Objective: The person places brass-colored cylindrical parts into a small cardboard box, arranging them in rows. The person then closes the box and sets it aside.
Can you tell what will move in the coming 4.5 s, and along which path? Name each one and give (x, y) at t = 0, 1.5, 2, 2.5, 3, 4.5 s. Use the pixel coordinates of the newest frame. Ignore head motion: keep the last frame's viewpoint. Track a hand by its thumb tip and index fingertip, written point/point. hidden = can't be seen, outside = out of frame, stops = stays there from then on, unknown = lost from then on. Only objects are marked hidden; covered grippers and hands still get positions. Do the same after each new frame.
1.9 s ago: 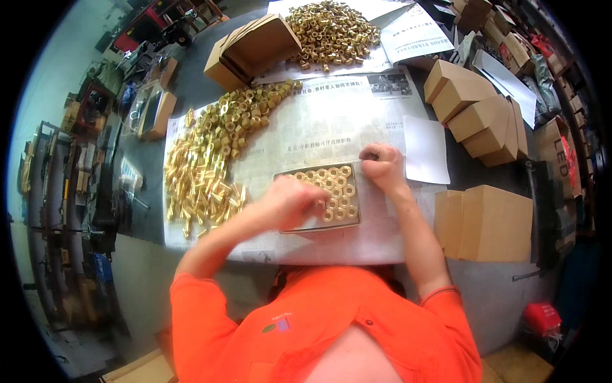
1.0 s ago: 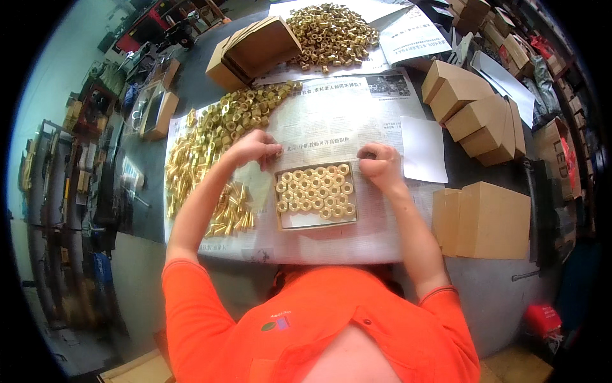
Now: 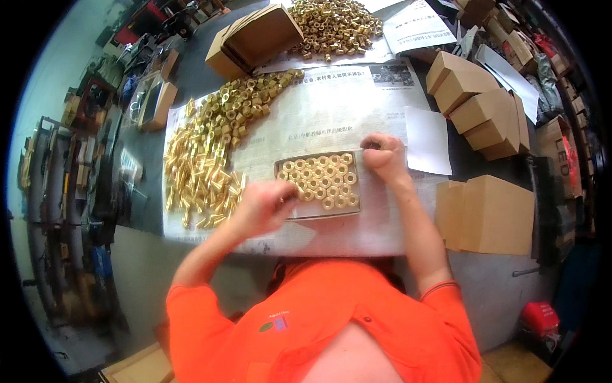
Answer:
brass nut: (295, 196) (316, 204) stops
brass nut: hidden (264, 107) (273, 103) (274, 122) (275, 144) (305, 205)
left hand: (293, 200)/(294, 194) (263, 119)/(266, 112) (269, 116)/(267, 115) (278, 127)/(273, 124) (277, 152)/(275, 147) (257, 115)/(257, 111)

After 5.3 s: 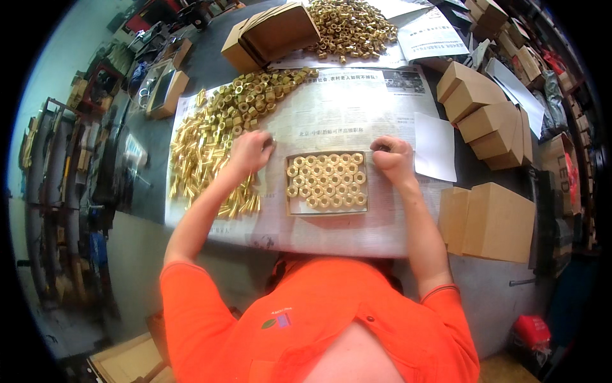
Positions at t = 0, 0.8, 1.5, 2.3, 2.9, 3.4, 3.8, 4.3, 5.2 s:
brown cardboard lid: (280, 34) (280, 34) (280, 34) (280, 34) (290, 37) (298, 41) (321, 13) (322, 31) (296, 94)
stack of nested cardboard lids: (244, 42) (244, 42) (244, 42) (244, 42) (244, 42) (244, 42) (268, 45) (255, 30) (273, 24)
brass nut: (269, 142) (301, 202) (309, 197) hidden hidden hidden hidden hidden hidden
left hand: (272, 150)/(269, 145) (304, 207)/(301, 204) (290, 172)/(284, 162) (271, 167)/(269, 160) (234, 209)/(232, 204) (270, 146)/(271, 143) (297, 86)/(291, 85) (254, 45)/(274, 49) (257, 133)/(251, 65)
right hand: (379, 153)/(375, 148) (381, 153)/(377, 147) (382, 163)/(371, 142) (317, 43)/(311, 28) (317, 26)/(313, 26) (323, 23)/(320, 25) (342, 5)/(336, 8) (371, 26)/(355, 12) (429, 164)/(406, 124)

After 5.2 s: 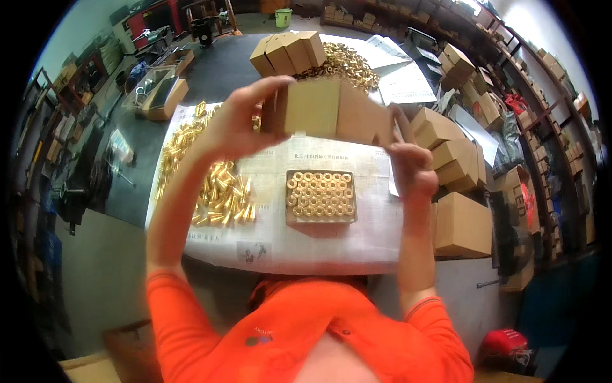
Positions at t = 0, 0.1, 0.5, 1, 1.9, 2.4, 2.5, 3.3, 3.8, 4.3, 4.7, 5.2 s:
cardboard box filled with brass nuts: (320, 196) (320, 196) (320, 196) hidden hidden hidden hidden hidden hidden hidden (320, 218) (320, 242)
brown cardboard lid: (327, 112) (331, 150) (353, 184) (324, 192) (317, 198) (321, 196) (323, 197) (322, 201) (315, 196) (319, 197) (321, 214) (320, 238)
left hand: (286, 138)/(298, 82) (290, 153)/(316, 116) (316, 168)/(345, 155) (279, 182)/(287, 157) (289, 171)/(286, 174) (299, 166)/(290, 173) (301, 167)/(291, 175) (302, 168)/(293, 175) (295, 191)/(286, 182) (292, 192)/(286, 183) (284, 212)/(280, 205) (305, 256)/(313, 253)
right hand: (413, 171)/(401, 141) (437, 180)/(414, 155) (397, 196)/(381, 175) (358, 219)/(350, 184) (351, 202)/(334, 184) (353, 197)/(338, 184) (354, 197)/(338, 185) (346, 196)/(332, 178) (331, 200)/(324, 198) (332, 179)/(326, 178) (348, 214)/(337, 197) (334, 214)/(326, 199)

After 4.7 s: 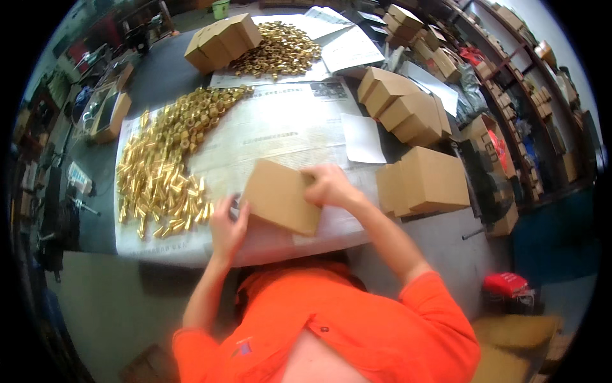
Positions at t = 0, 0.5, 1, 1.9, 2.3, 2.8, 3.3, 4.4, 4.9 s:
cardboard box filled with brass nuts: (281, 201) (286, 225) (302, 256) (444, 189) (446, 177) (443, 183) hidden hidden hidden
brown cardboard lid: (282, 196) (289, 223) (312, 258) (458, 184) (458, 172) (446, 173) stops
open brown cardboard box: (371, 84) (371, 84) (371, 84) (371, 84) (371, 84) (371, 84) (377, 88) (378, 41) (230, 100)
small nested cardboard boxes: (387, 96) (387, 96) (387, 96) (387, 96) (387, 96) (387, 96) (387, 96) (374, 86) (366, 91)
left hand: (242, 203)/(238, 197) (275, 244)/(283, 238) (284, 270)/(288, 254) (436, 136)/(433, 139) (430, 120)/(426, 136) (409, 124)/(401, 132) (321, 171)/(321, 170) (373, 117)/(370, 106) (192, 137)/(193, 130)
right hand: (309, 190)/(294, 175) (295, 194)/(284, 180) (339, 239)/(326, 214) (463, 194)/(466, 180) (459, 187)/(466, 179) (477, 203)/(478, 182) (388, 97)/(384, 89) (396, 67)/(383, 50) (229, 147)/(229, 124)

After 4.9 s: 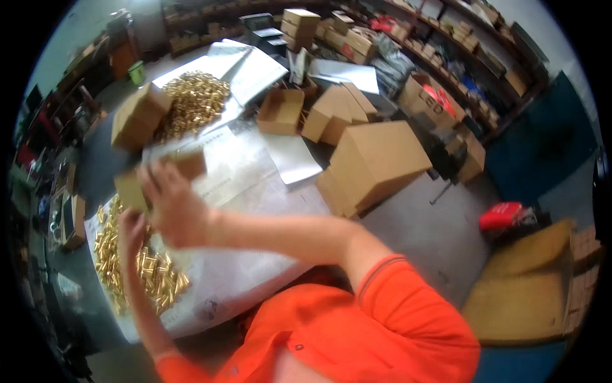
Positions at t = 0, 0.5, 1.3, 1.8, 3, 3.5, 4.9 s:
open brown cardboard box: (161, 177) (196, 239) (196, 220) (198, 218) (204, 229) (209, 222) (208, 218)
brass nut: hidden hidden (149, 220) (152, 220) (212, 198) (216, 191) (215, 191)
left hand: (147, 217)/(145, 210) (145, 237)/(144, 230) (160, 225)/(154, 228) (163, 231)/(154, 231) (219, 209)/(215, 210) (223, 205)/(220, 201) (158, 216)/(151, 218)
right hand: (174, 220)/(166, 200) (241, 270)/(235, 262) (236, 230)/(227, 222) (239, 228)/(232, 222) (249, 240)/(241, 234) (252, 234)/(245, 229) (255, 213)/(244, 208)

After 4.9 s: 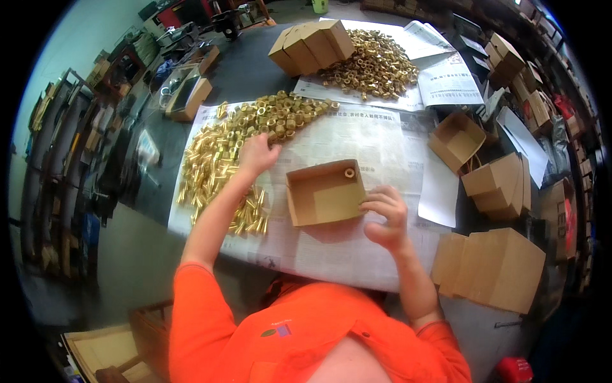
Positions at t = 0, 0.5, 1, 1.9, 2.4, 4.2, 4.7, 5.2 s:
brass nut: (272, 142) (274, 158) (339, 172) stops
brass nut: hidden hidden hidden (259, 153) (261, 155) (332, 174) stops
brass nut: hidden hidden hidden hidden hidden (291, 145) (282, 153) (320, 174)
left hand: (276, 148)/(267, 145) (275, 162)/(271, 160) (340, 181)/(333, 180) (261, 157)/(252, 157) (261, 160)/(257, 160) (304, 160)/(299, 154) (283, 159)/(280, 155) (319, 184)/(313, 182)
right hand: (371, 220)/(366, 209) (365, 219)/(359, 209) (360, 219)/(355, 206) (364, 218)/(357, 206) (364, 218)/(357, 206) (364, 218)/(358, 206) (363, 218)/(357, 206) (359, 220)/(355, 207)

